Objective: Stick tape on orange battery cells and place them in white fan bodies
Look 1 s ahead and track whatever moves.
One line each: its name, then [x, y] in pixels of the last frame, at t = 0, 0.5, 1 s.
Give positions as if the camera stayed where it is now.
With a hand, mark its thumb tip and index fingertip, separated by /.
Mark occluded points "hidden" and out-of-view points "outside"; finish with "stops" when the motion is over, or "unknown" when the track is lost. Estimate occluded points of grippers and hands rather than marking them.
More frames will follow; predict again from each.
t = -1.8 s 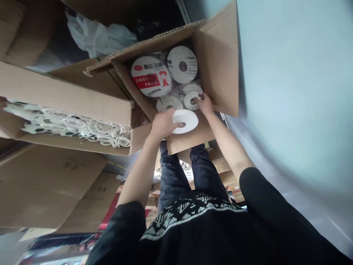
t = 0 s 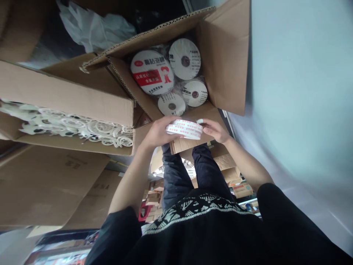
left hand: [184, 136]/[180, 119] [177, 136]/[175, 126] [181, 136]/[182, 128]

